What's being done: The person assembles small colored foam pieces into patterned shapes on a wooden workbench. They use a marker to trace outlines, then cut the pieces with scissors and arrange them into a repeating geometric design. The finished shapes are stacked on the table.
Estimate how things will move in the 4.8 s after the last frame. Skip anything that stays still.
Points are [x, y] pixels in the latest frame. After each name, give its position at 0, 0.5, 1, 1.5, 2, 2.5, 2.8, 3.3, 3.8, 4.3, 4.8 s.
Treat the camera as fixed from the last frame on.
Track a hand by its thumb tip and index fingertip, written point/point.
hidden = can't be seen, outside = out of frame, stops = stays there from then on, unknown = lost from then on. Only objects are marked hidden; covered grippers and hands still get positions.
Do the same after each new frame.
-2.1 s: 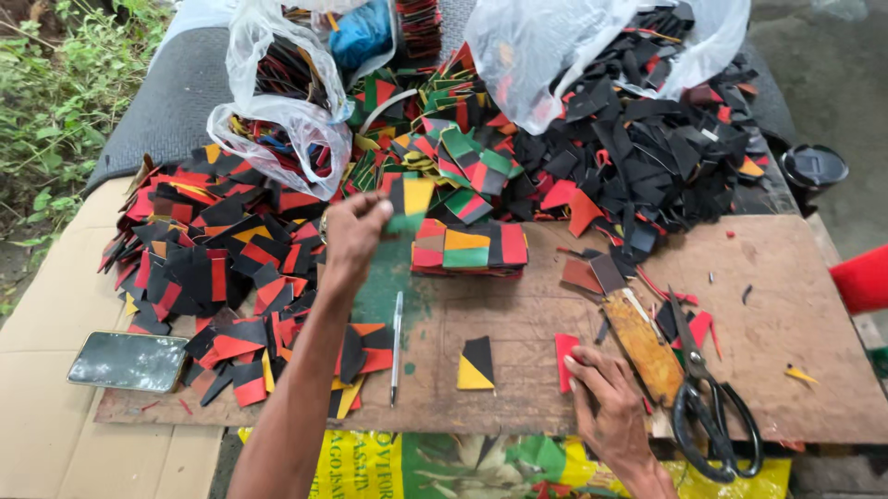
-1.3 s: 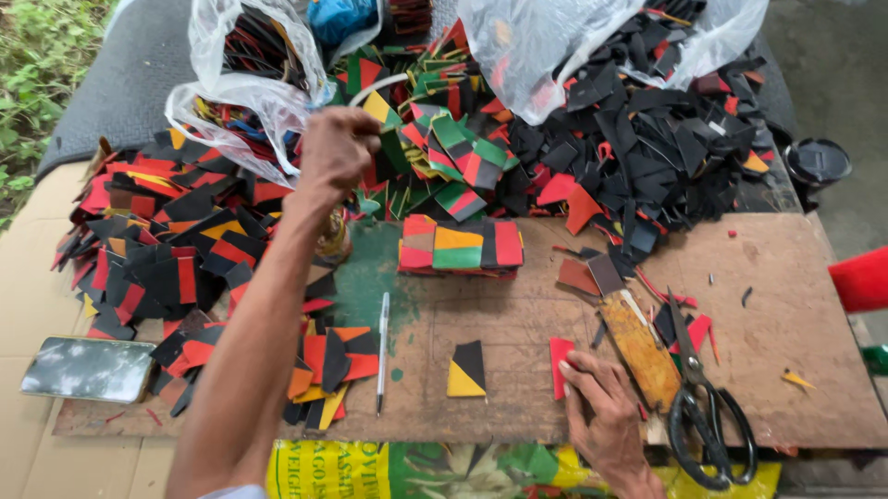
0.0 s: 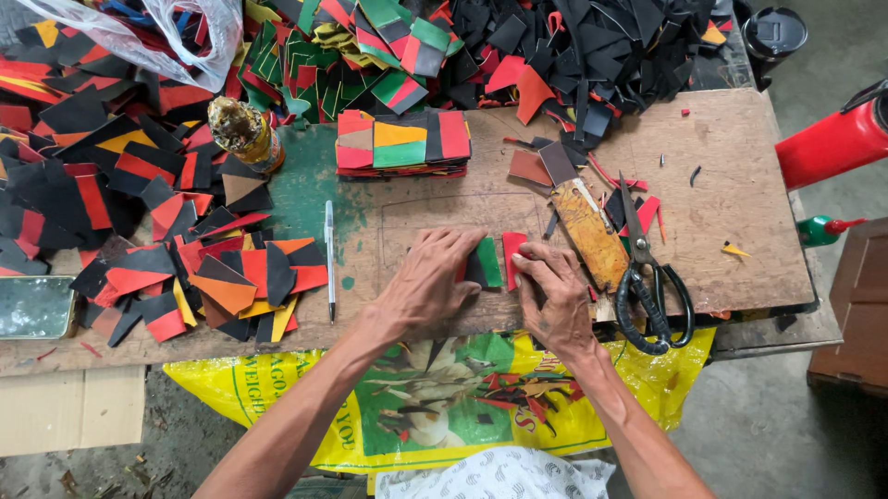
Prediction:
red, black and green patchwork piece: [476, 262] [475, 263] [475, 263] [475, 263] [475, 264] [479, 257] [473, 264] [475, 263] [473, 240] [478, 263] [473, 263]
left hand: [473, 292]/[482, 230] [465, 285]/[472, 219] [419, 294]/[419, 266] [417, 290]/[418, 264] [415, 286]/[415, 261] [459, 253]/[463, 232] [457, 263]/[452, 226] [465, 274]/[464, 221] [462, 241]/[458, 210] [464, 286]/[483, 219] [460, 266]/[465, 214]
right hand: [522, 276]/[516, 258] [525, 282]/[501, 261] [523, 277]/[507, 253] [494, 274]/[491, 237] [483, 275]/[480, 242] [502, 265]/[499, 250] [529, 272]/[524, 258] [529, 279]/[522, 264] [530, 280]/[524, 266] [527, 279]/[521, 266] [529, 279]/[517, 257]

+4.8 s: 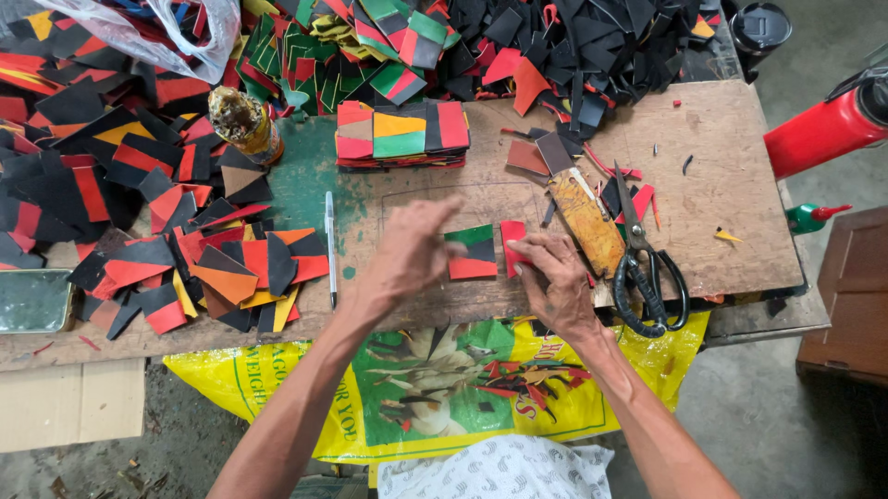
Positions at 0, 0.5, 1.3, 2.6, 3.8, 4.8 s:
yellow-brown rectangular block: [587, 223] [587, 223] [587, 223] [587, 223] [578, 209] [598, 180]
left hand: [456, 256]/[460, 203] [436, 278]/[439, 220] [422, 281]/[425, 250] [447, 278]/[447, 249] [372, 308]/[363, 300] [375, 298]/[368, 292]
right hand: [525, 267]/[513, 245] [518, 267]/[510, 249] [473, 278]/[455, 244] [509, 226]/[496, 211] [571, 242]/[593, 197] [561, 162]/[571, 137]

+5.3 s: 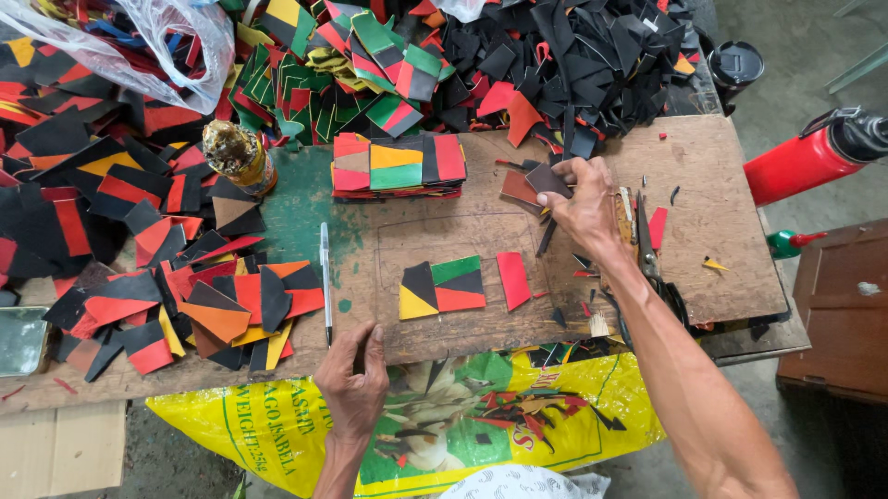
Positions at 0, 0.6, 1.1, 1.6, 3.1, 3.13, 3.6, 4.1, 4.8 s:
red, black and green patchwork piece: [458, 283] [458, 283] [458, 283] [458, 283] [458, 283] [458, 283] [461, 278] [483, 277] [476, 280]
dark brown rectangular piece: [548, 183] [546, 185] [546, 185] [553, 185] [376, 347] [376, 337] [376, 337] [376, 337] hidden
left hand: [378, 330]/[371, 323] [377, 328]/[370, 321] [377, 330]/[371, 323] [377, 329]/[371, 322] [374, 337]/[351, 311] [391, 335]/[369, 304] [463, 313]/[464, 269] [475, 306]/[487, 269] [418, 313]/[415, 282]
right hand: [540, 197]/[556, 168] [526, 312]/[511, 277] [518, 310]/[512, 273] [556, 199]/[568, 169] [564, 249]/[558, 232] [557, 257]/[550, 242] [520, 298]/[507, 271] [521, 298]/[501, 275] [494, 311]/[500, 287]

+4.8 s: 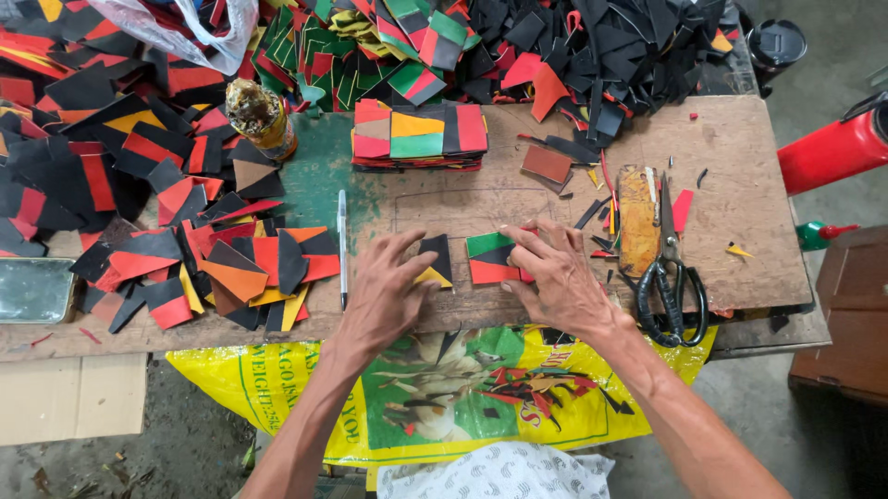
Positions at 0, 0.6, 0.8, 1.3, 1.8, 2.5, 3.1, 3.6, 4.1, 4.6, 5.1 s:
red, black and green patchwork piece: [493, 258] [482, 255] [476, 256] [478, 258] [477, 258] [472, 255] [476, 256] stops
left hand: [432, 288]/[431, 256] [437, 286]/[440, 255] [436, 287]/[439, 255] [436, 286]/[439, 254] [435, 287]/[438, 255] [436, 286]/[439, 254] [436, 286]/[439, 254] [432, 277]/[437, 248] [382, 311]/[377, 281] [402, 324]/[396, 297] [384, 295]/[382, 275]
right hand: [510, 290]/[517, 266] [500, 285]/[482, 247] [488, 286]/[476, 246] [500, 290]/[460, 237] [478, 290]/[468, 233] [478, 266]/[486, 215] [489, 280]/[479, 248] [495, 274]/[484, 244] [566, 278]/[565, 258] [574, 283]/[576, 264] [560, 183]/[567, 159]

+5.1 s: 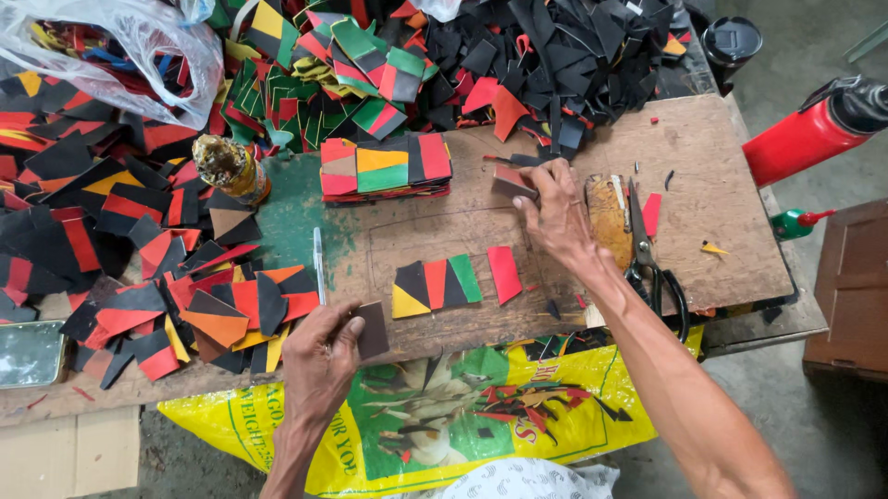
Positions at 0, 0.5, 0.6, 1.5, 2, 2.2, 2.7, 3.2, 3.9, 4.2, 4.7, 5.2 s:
wide red strip: [504, 274] [504, 274] [499, 272] [503, 272] [503, 272] [503, 272] [503, 272] [503, 272] [503, 272] [498, 270] [489, 269] [477, 267]
black scissors: [644, 261] [644, 261] [644, 261] [641, 254] [661, 254] stops
left hand: [357, 324]/[354, 305] [415, 310]/[406, 282] [454, 307]/[451, 281] [358, 339]/[346, 317] [369, 343]/[345, 313] [379, 348]/[347, 309] [394, 331]/[368, 287] [416, 318]/[411, 276] [412, 320]/[409, 276] [409, 315]/[408, 276] stops
right hand: [520, 197]/[523, 174] [517, 284]/[507, 265] [509, 307]/[496, 274] [616, 288]/[610, 271] [632, 279]/[631, 261] [640, 279]/[638, 261] [583, 288]/[586, 266] [459, 309]/[440, 274] [500, 253]/[492, 232] [508, 270]/[495, 256] [447, 277]/[450, 252] [472, 286]/[462, 255]

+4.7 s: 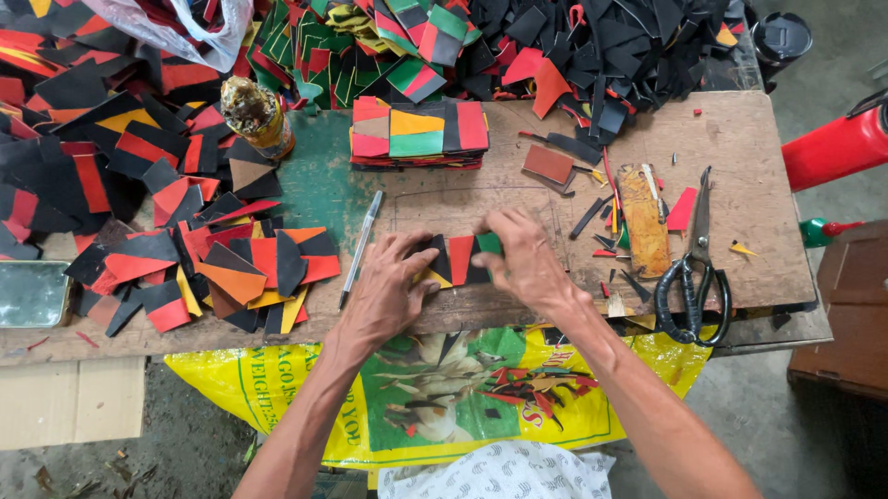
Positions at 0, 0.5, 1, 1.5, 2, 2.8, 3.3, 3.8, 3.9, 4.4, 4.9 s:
left hand: [431, 289]/[436, 253] [431, 288]/[438, 251] [433, 286]/[437, 251] [432, 288]/[437, 253] [431, 288]/[438, 251] [432, 290]/[437, 254] [431, 289]/[441, 254] [428, 289]/[453, 262] [427, 290]/[452, 261] [435, 295]/[435, 255] [435, 297]/[442, 258]
right hand: [475, 257]/[481, 231] [502, 268]/[496, 236] [516, 273]/[511, 275] [498, 280]/[469, 214] [475, 282]/[463, 221] [489, 285]/[470, 218] [486, 288]/[471, 251] [518, 229]/[500, 222] [496, 258]/[484, 247] [481, 284]/[460, 259] [481, 288]/[460, 260]

